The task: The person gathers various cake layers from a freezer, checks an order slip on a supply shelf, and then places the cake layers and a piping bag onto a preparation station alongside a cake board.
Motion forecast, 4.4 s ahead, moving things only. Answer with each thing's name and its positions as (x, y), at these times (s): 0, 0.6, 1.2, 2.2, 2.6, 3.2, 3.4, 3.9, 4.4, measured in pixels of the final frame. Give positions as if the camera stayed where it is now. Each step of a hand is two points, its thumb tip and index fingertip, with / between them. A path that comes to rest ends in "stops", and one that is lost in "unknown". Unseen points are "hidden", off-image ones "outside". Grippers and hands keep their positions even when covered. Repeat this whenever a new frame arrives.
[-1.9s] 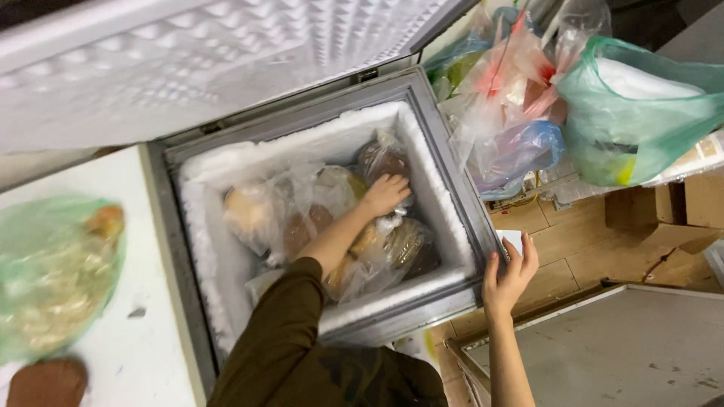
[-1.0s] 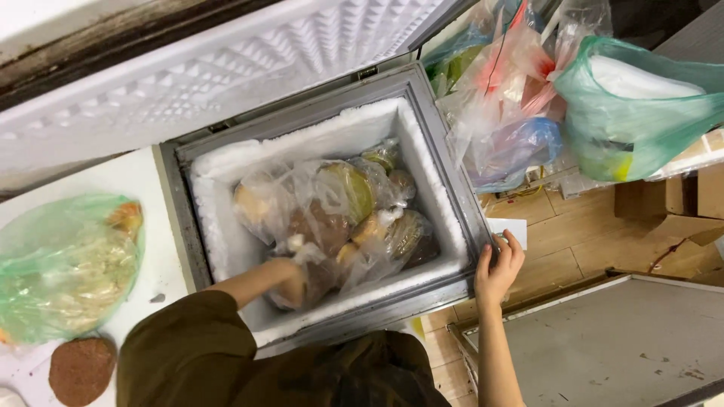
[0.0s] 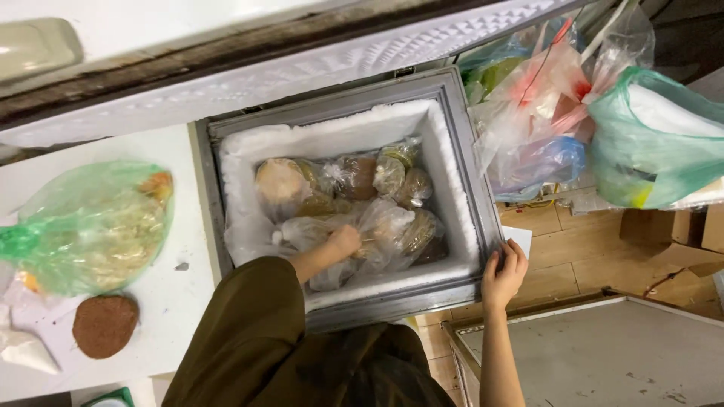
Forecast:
large chocolate cake layer in loose clear bag: (432, 249) (432, 249) (432, 249) (432, 249) (432, 249) (435, 255) (435, 239) (355, 221) (255, 298)
bagged green cake layer: hidden hidden hidden (403, 212) (387, 170) (410, 184) stops
left hand: (350, 246)/(350, 244) (388, 217)/(383, 200) (404, 200)/(401, 188) (407, 218)/(401, 190) (418, 207)/(418, 195) (430, 249)/(427, 250) (421, 235)/(423, 233) (277, 223)/(284, 231) (213, 316)/(225, 271)
right hand: (496, 253)/(502, 245) (507, 256)/(515, 246) (513, 256)/(520, 248) (517, 266)/(523, 258) (521, 262)/(527, 255) (519, 262)/(524, 255) (524, 260)/(528, 253) (431, 271)/(443, 250) (296, 249)/(279, 242)

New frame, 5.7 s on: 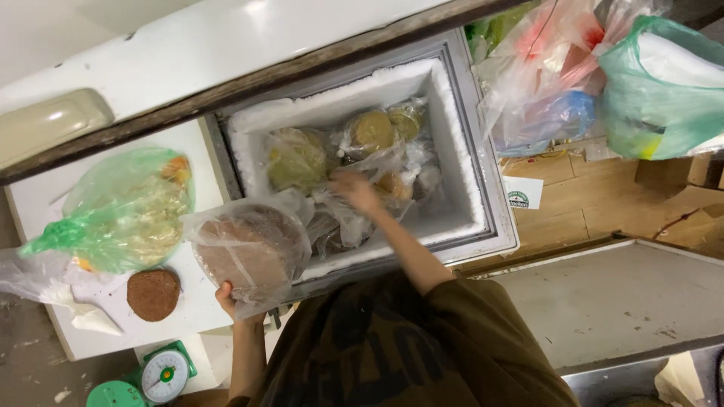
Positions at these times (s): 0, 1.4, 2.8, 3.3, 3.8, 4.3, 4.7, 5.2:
large chocolate cake layer in loose clear bag: (249, 251) (288, 256) (295, 255) (295, 256) (307, 226) (300, 241) (292, 235) (287, 239)
small bagged yellow cake layers: (393, 187) (353, 124) (407, 109) stops
clear bag with dark red cake piece: hidden hidden hidden (414, 137) (382, 89) (334, 144) stops
bagged golden cake layer: hidden (371, 162) (371, 162) (371, 162) (371, 162) (412, 178) (441, 182) (441, 182)
left hand: (226, 284)/(237, 253) (273, 294)/(282, 273) (280, 288)/(287, 264) (280, 285)/(293, 263) (288, 253)/(299, 228) (285, 269)/(298, 248) (277, 262)/(286, 239) (270, 265)/(281, 242)
right hand: (337, 189)/(336, 180) (372, 118)/(378, 108) (367, 171)/(374, 171) (414, 124)/(412, 125) (398, 121)/(390, 108) (393, 197)/(390, 184) (380, 194)/(376, 183) (401, 209)/(401, 195)

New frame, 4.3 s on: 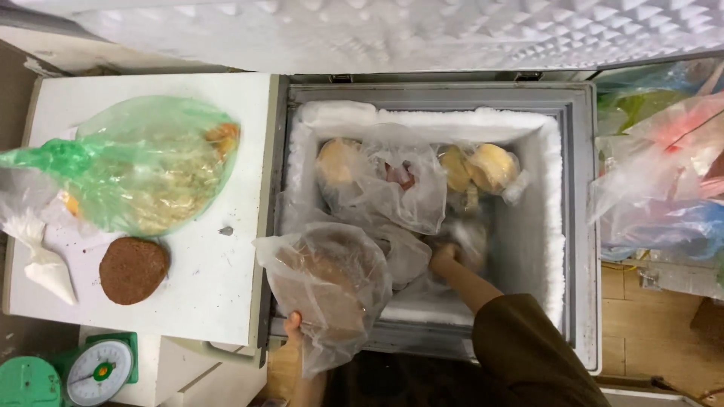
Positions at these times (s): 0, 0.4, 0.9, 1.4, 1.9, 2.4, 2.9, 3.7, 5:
large chocolate cake layer in loose clear bag: (326, 285) (321, 276) (315, 280) (337, 249) (351, 275) (293, 341) (268, 333) hidden hidden
chocolate cake layers in knotted clear bag: hidden hidden hidden (567, 215) (604, 264) (443, 331) outside (157, 333) (187, 327)
bagged golden cake layer: (466, 243) (492, 255) (492, 255) (492, 255) hidden hidden hidden hidden hidden
left hand: (297, 315)/(317, 290) (291, 305)/(308, 275) (284, 310)/(303, 280) (292, 295)/(315, 265) (435, 247)/(422, 219) (370, 383)/(379, 324) outside (110, 398)/(137, 345) (141, 389)/(166, 339)
right hand: (437, 257)/(436, 241) (422, 249)/(421, 235) (446, 276)/(450, 259) (652, 252)/(643, 233) (695, 329)/(636, 278) (577, 278)/(523, 241) (306, 310)/(277, 257) (396, 248)/(400, 240) (382, 227)/(365, 192)

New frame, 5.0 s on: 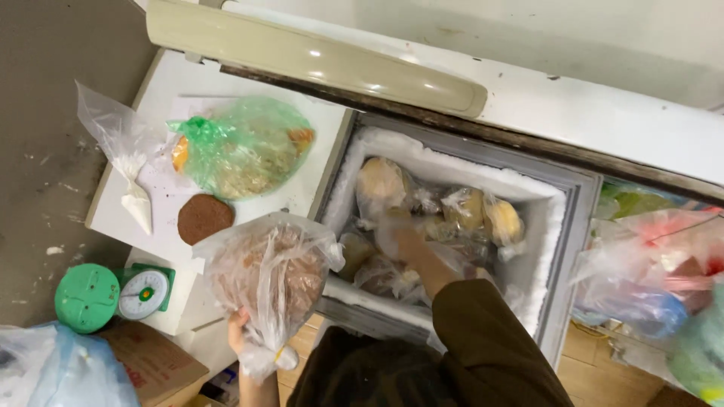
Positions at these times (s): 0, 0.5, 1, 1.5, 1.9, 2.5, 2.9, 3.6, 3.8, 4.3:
white chest freezer lid: (509, 79) (509, 79) (509, 79) (509, 79) (509, 79) (509, 79) (509, 79) (509, 79) (509, 79) (415, 52)
chocolate cake layers in knotted clear bag: (271, 277) (276, 271) (273, 287) (243, 354) (252, 326) (203, 339) (194, 286) (162, 326) outside outside
bagged tan cake layer: (394, 232) (462, 254) (463, 262) (463, 262) (463, 262) (463, 262) (420, 244) (384, 328) hidden hidden
small bagged dark chocolate cake layer: hidden (374, 263) (374, 263) (374, 284) (462, 214) (449, 227) hidden hidden hidden hidden
left hand: (243, 309)/(255, 281) (246, 303)/(258, 274) (243, 321)/(253, 289) (214, 401)/(233, 362) (218, 373)/(224, 332) (170, 385)/(187, 343) (155, 327)/(173, 293) (129, 385)/(149, 346) outside outside
right hand: (406, 237)/(399, 206) (458, 293)/(457, 267) (418, 259)/(417, 236) (385, 286)/(376, 270) (475, 220)/(495, 206) (347, 250)/(349, 243) (465, 251)/(467, 247) (358, 231)/(354, 220) (238, 281)/(224, 281) (224, 219)/(237, 196)

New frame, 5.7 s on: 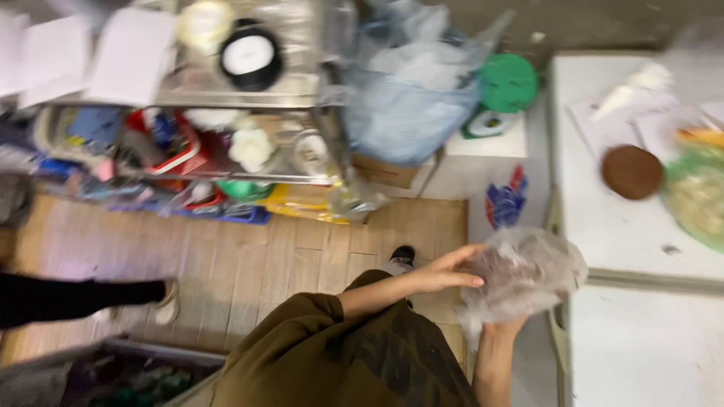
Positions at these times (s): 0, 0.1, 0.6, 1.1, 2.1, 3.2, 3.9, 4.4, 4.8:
chocolate cake layers in knotted clear bag: (523, 274) (519, 290) (481, 326) (369, 308) (301, 299) (318, 279) (303, 268) (288, 261) (285, 261)
white order slip with red print: (130, 57) (130, 57) (156, 82) (6, 142) outside outside stops
white order slip with red print: (54, 59) (54, 59) (54, 59) (54, 59) (54, 59) (54, 59) (54, 176) (64, 196) (58, 195)
left hand: (479, 285)/(488, 248) (463, 287)/(474, 255) (172, 80)/(112, 46) (76, 150)/(34, 130) (65, 182)/(69, 164) (28, 105)/outside (38, 167)/(14, 125) (38, 187)/(23, 159) (54, 196)/outside
right hand: (531, 285)/(530, 261) (532, 297)/(533, 272) (463, 319)/(484, 290) (370, 308)/(407, 280) (291, 294)/(329, 267) (306, 274)/(336, 249) (291, 261)/(317, 237) (279, 252)/(303, 228) (276, 253)/(299, 229)

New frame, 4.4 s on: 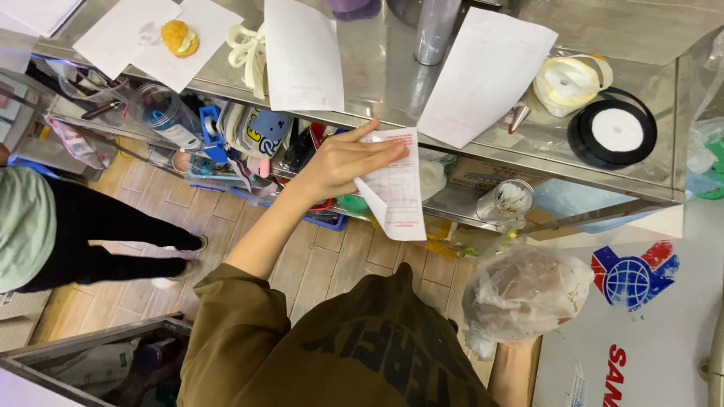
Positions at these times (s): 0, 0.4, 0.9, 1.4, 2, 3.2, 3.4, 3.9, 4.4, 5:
chocolate cake layers in knotted clear bag: (527, 294) (520, 292) (521, 300) (519, 300) (521, 289) (662, 327) (692, 377) outside outside outside
white order slip with red print: (391, 185) (395, 185) (400, 185) (401, 187) (395, 182) (442, 43) hidden hidden hidden hidden
left hand: (376, 171)/(402, 149) (388, 184)/(403, 137) (399, 186)/(409, 134) (398, 189)/(408, 134) (395, 188)/(384, 105) (644, 300)/(665, 263) (672, 322)/(692, 310) (712, 403)/outside outside outside
right hand: (533, 287)/(540, 262) (526, 286)/(532, 261) (525, 291)/(532, 267) (528, 290)/(535, 266) (526, 279)/(533, 255) (633, 351)/(634, 327) outside/(663, 379) outside outside outside

